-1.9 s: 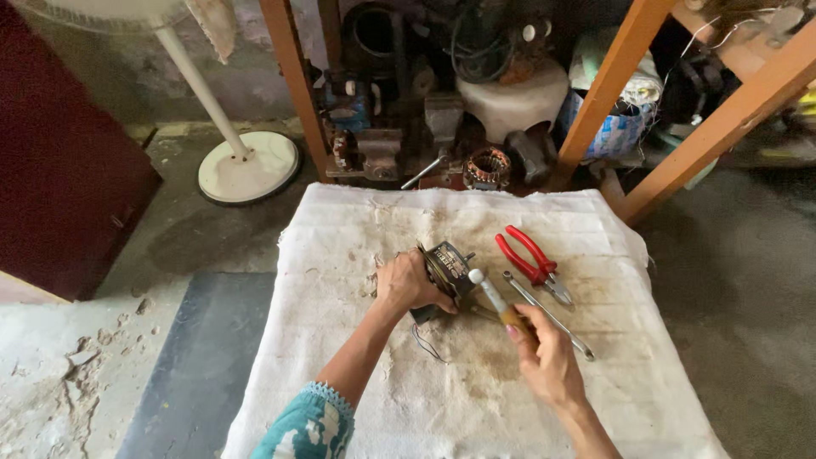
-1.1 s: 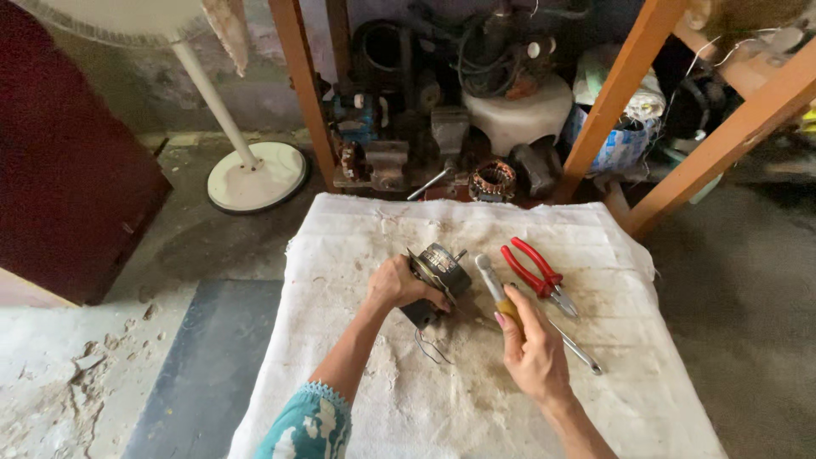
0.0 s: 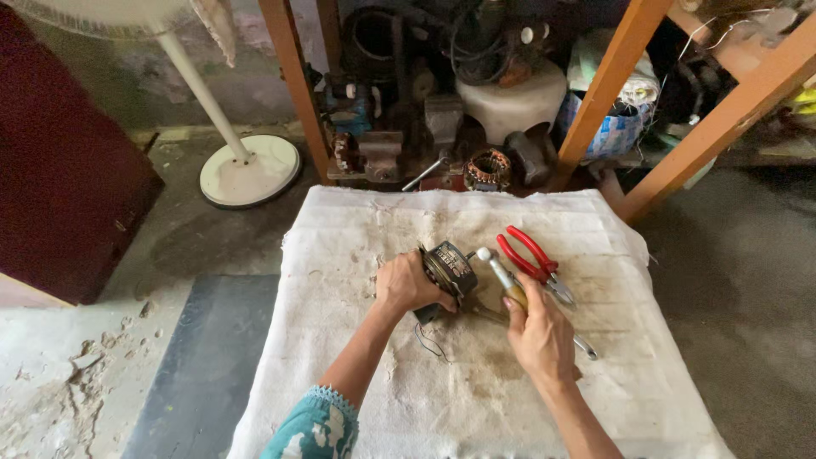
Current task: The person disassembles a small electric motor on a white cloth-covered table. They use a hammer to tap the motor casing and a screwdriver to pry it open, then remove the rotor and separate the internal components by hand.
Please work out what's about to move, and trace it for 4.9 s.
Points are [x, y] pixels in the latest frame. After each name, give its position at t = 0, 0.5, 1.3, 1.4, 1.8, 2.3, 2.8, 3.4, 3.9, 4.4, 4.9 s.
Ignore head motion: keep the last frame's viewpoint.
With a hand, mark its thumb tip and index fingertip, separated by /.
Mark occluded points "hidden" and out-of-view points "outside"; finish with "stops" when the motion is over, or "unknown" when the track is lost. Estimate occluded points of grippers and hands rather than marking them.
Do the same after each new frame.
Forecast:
wooden-handled hammer: [519, 296] [527, 309] [545, 322] stops
motor body with copper stator windings: [446, 270] [447, 272] [451, 299] [451, 296] [449, 299] [451, 300] [449, 298] [454, 298] [452, 299] [452, 296] [450, 281]
round dark motor end cover: [426, 311] [427, 311] hidden hidden hidden hidden hidden hidden hidden [427, 337] [429, 314]
left hand: [450, 305]/[417, 271] [452, 307]/[417, 269] [457, 335]/[427, 271] [455, 334]/[427, 271] [454, 334]/[428, 274] [473, 356]/[420, 251] [460, 284]/[431, 265] [446, 266]/[436, 273] [442, 266]/[436, 268] [436, 270]/[427, 270] [433, 252]/[423, 260]
right hand: [512, 300]/[521, 274] [518, 309]/[533, 290] [453, 289]/[457, 275] [453, 289]/[451, 282] [454, 288]/[451, 285] [453, 292]/[451, 287] [454, 289]/[459, 291] [455, 288]/[450, 282] [456, 289]/[451, 281] [514, 317]/[537, 304] [517, 313]/[535, 310]

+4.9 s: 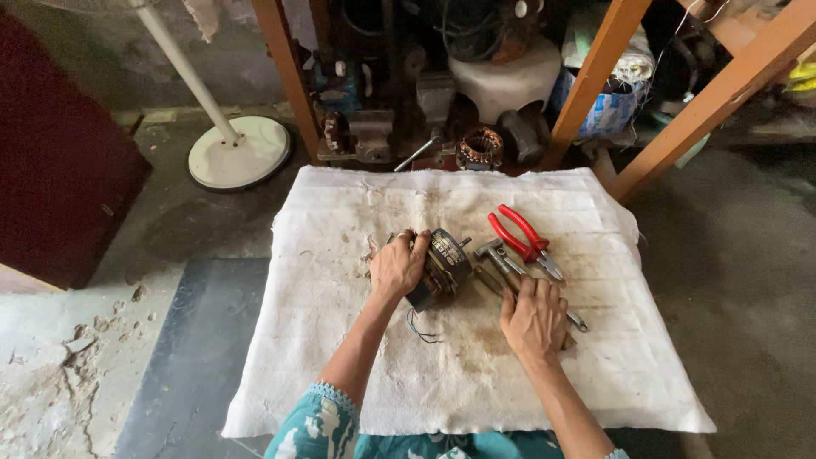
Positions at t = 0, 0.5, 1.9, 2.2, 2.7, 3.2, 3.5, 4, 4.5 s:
motor body with copper stator windings: [441, 261] [437, 261] [457, 248] stops
round dark motor end cover: [420, 295] [405, 277] [427, 264] [427, 263] [420, 264] [403, 283] [376, 301] [354, 260] [370, 229]
left hand: [423, 232]/[414, 240] [427, 291]/[385, 239] [442, 294]/[424, 235] [446, 293]/[419, 235] [437, 296]/[411, 240] [428, 313]/[395, 254] [399, 332]/[367, 273] [376, 280]/[335, 241] [391, 242]/[366, 208]
right hand: [507, 292]/[525, 288] [472, 296]/[499, 260] [471, 254]/[478, 226] stops

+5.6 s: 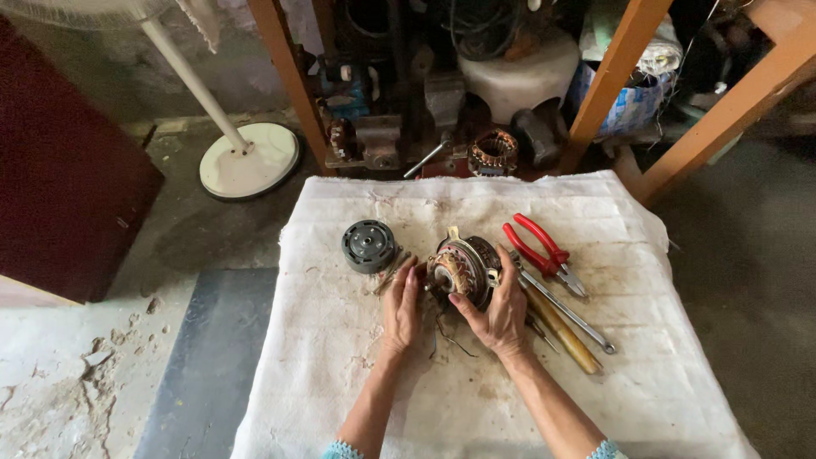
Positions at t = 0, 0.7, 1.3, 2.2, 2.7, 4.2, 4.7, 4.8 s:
motor body with copper stator windings: [463, 268] [476, 267] [459, 276] [452, 285] [457, 284] stops
cylindrical rotor with shaft: [446, 275] [477, 272] [460, 278] [446, 290] [455, 291] stops
left hand: [409, 277]/[418, 261] [382, 259]/[417, 252] [415, 281]/[419, 258] [413, 279]/[417, 259] [417, 280]/[420, 261] [424, 263]/[433, 273] stops
right hand: [455, 293]/[500, 246] [498, 277]/[491, 261] [479, 280]/[477, 275] [462, 290]/[463, 263] [474, 284]/[477, 273] [457, 298]/[463, 280] stops

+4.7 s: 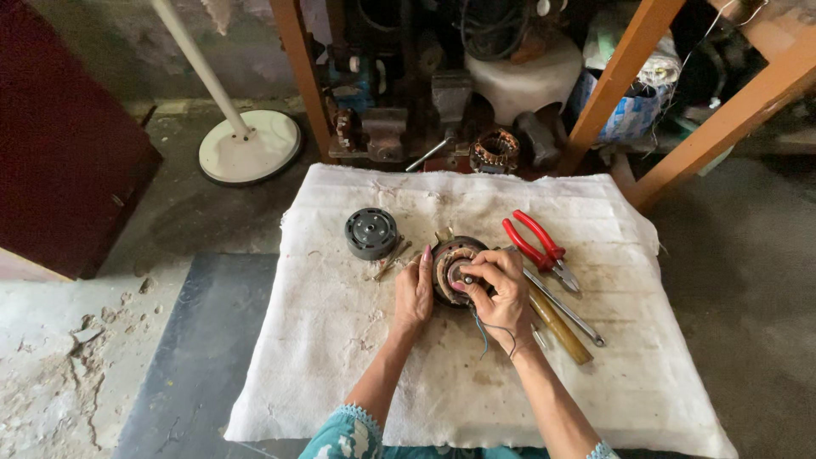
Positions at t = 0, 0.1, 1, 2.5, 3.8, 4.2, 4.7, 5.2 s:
left hand: [426, 252]/[433, 264] [425, 252]/[432, 260] [429, 248]/[439, 259] [431, 253]/[438, 254] [446, 309]/[444, 308] [440, 303]/[440, 304] [434, 298]/[434, 306] [426, 291]/[426, 302]
right hand: [458, 281]/[466, 269] [456, 281]/[467, 271] [471, 284]/[476, 262] [484, 285]/[470, 278] [456, 302]/[452, 293] [449, 299]/[449, 290] [453, 296]/[454, 288] [459, 282]/[466, 270]

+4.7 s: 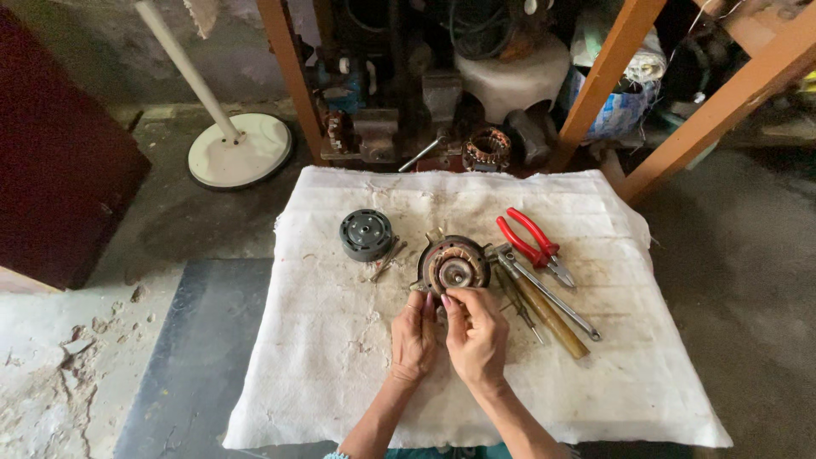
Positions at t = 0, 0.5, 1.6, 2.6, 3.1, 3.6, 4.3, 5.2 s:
small brown spacer sleeve: hidden [460, 282] [461, 286] hidden hidden hidden hidden [369, 292]
left hand: [429, 299]/[429, 307] [421, 293]/[421, 303] [422, 293]/[421, 304] [428, 304]/[439, 312] [432, 304]/[443, 305] [415, 308]/[424, 318] [356, 274]/[353, 274] [449, 309]/[415, 249]
right hand: [448, 296]/[449, 288] [453, 282]/[460, 270] [461, 289]/[466, 278] [455, 313]/[448, 298] [453, 314]/[446, 295] [432, 322]/[428, 307] [377, 302]/[373, 290] [447, 284]/[446, 268]

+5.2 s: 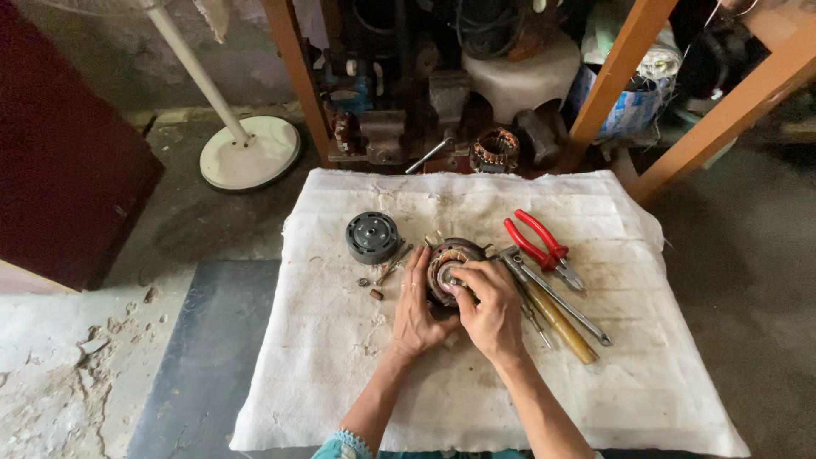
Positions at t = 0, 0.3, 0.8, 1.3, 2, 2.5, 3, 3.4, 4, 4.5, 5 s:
cylindrical rotor with shaft: [451, 277] [455, 274] [478, 265] [506, 274] [437, 313] [439, 305] [362, 290] [357, 285] [389, 290] stops
left hand: [458, 310]/[423, 248] [461, 308]/[435, 241] [460, 291]/[430, 242] [463, 294]/[419, 246] [459, 323]/[428, 279] [457, 322]/[434, 284] [376, 291]/[366, 280] [373, 289]/[360, 280] [407, 301]/[385, 279] stops
right hand: [456, 285]/[454, 269] [459, 280]/[456, 268] [487, 267]/[492, 258] [516, 273]/[523, 262] [441, 312]/[440, 301] [440, 301]/[441, 287] [425, 304]/[424, 293] [382, 299]/[386, 290] [415, 257]/[411, 246] [408, 256]/[403, 247] [397, 266]/[388, 259]

